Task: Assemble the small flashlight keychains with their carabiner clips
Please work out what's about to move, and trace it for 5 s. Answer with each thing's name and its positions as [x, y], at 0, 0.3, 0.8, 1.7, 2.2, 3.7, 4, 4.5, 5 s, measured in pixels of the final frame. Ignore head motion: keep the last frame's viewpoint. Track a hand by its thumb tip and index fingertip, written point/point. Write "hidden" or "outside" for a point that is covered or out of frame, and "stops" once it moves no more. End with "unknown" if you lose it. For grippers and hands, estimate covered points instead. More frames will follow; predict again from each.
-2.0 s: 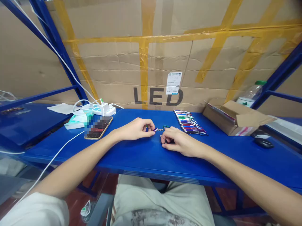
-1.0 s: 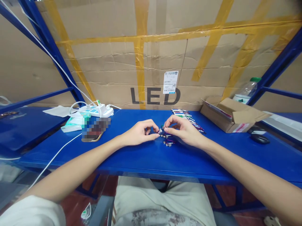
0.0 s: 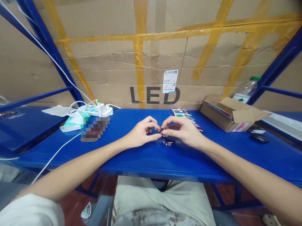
purple mini flashlight body: [161, 132] [161, 132] [161, 132] [161, 131] [158, 126] [153, 131] [153, 125] [153, 122] [157, 126]
left hand: [162, 136]/[161, 132] [162, 135]/[161, 132] [162, 136]/[161, 132] [163, 135]/[161, 130] [159, 129]/[159, 126] [151, 131]/[156, 130] [152, 128]/[155, 125] [154, 126]/[154, 124] [159, 129]/[157, 126]
right hand: [161, 132]/[163, 129] [161, 132]/[164, 124] [160, 133]/[163, 130] [163, 134]/[161, 117] [165, 129]/[165, 126] [158, 141]/[157, 143] [159, 141]/[161, 144] [163, 130]/[164, 130] [163, 125]/[166, 126]

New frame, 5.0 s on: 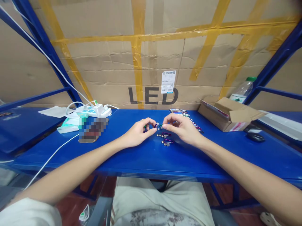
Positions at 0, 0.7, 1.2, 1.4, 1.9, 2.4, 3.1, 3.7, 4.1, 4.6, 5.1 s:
purple mini flashlight body: [156, 126] [157, 128] [159, 131] [159, 131] [158, 130] [156, 127] [156, 129] [154, 123] [152, 126] stops
left hand: [157, 129]/[156, 127] [158, 131]/[156, 128] [162, 135]/[159, 131] [162, 135]/[159, 131] [161, 132]/[158, 129] [156, 128]/[157, 126] [157, 130]/[157, 128] [153, 126]/[155, 122] stops
right hand: [162, 125]/[164, 126] [162, 127]/[165, 124] [159, 129]/[160, 116] [160, 129]/[161, 115] [160, 129]/[160, 121] [161, 129]/[159, 127] [161, 130]/[160, 130] [163, 134]/[162, 137] [162, 144]/[163, 143] [160, 144]/[164, 145] [159, 144]/[161, 147]

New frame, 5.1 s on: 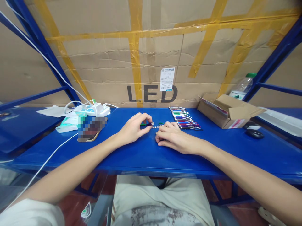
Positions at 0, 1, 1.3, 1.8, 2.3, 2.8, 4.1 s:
right hand: [158, 142]/[160, 145] [157, 144]/[159, 146] [158, 146]/[161, 146] [158, 142]/[160, 144] [158, 143]/[158, 142] [161, 136]/[160, 135] [161, 134]/[162, 135]

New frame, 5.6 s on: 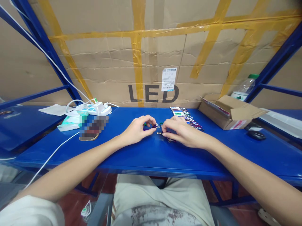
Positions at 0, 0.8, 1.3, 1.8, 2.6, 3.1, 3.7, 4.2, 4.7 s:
flashlight end cap with clip: hidden hidden hidden hidden hidden [170, 139] [170, 140] [168, 139] [166, 127]
left hand: [155, 129]/[155, 125] [160, 131]/[158, 128] [161, 130]/[158, 127] [159, 129]/[157, 125] [157, 126]/[155, 119] [157, 126]/[152, 121] [157, 125]/[152, 120] [157, 125]/[151, 119] [158, 128]/[156, 120]
right hand: [163, 134]/[165, 136] [160, 127]/[161, 113] [159, 127]/[159, 111] [160, 128]/[161, 124] [165, 125]/[164, 125] [168, 138]/[171, 137] [168, 142]/[172, 142] [168, 142]/[171, 142] [166, 127]/[169, 128]

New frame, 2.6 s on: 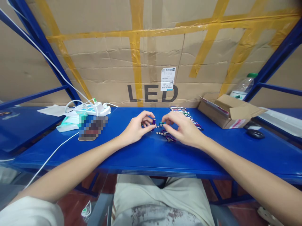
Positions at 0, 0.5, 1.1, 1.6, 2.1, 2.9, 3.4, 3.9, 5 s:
purple mini flashlight body: [154, 122] [152, 125] [153, 124] [153, 124] [155, 124] [158, 128] stops
flashlight end cap with clip: hidden [170, 139] [169, 140] [167, 138] [165, 126] [163, 127] [161, 127] [162, 129] [161, 126]
left hand: [156, 126]/[154, 119] [156, 126]/[151, 120] [156, 125]/[151, 120] [156, 125]/[151, 119] [157, 128]/[155, 120] [159, 130]/[162, 127] [158, 130]/[159, 127] [157, 131]/[160, 129] [157, 128]/[158, 125]
right hand: [165, 125]/[163, 125] [167, 138]/[170, 137] [167, 141]/[171, 142] [167, 141]/[171, 142] [165, 127]/[168, 128] [163, 127]/[164, 128] [162, 128]/[163, 130] [162, 129]/[162, 132] [161, 126]/[162, 128]

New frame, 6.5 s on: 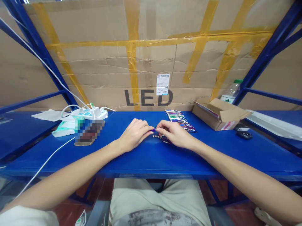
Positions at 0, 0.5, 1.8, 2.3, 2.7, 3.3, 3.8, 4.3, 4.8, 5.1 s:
red mini flashlight body: hidden hidden [151, 123] [154, 125] [154, 125] [153, 123] [154, 125] [155, 124] [157, 124] [157, 124]
left hand: [153, 133]/[154, 129] [152, 127]/[152, 125] [152, 127]/[152, 124] [154, 128]/[154, 126] [155, 127]/[154, 126] [155, 126]/[154, 123] [155, 127]/[154, 125] [155, 127]/[154, 125] [154, 129]/[157, 128] [152, 129]/[157, 127]
right hand: [156, 129]/[158, 133] [161, 136]/[165, 135] [164, 127]/[162, 124] [158, 128]/[160, 126] [157, 129]/[157, 129] [157, 128]/[154, 126] [158, 129]/[154, 127] [159, 127]/[154, 127] stops

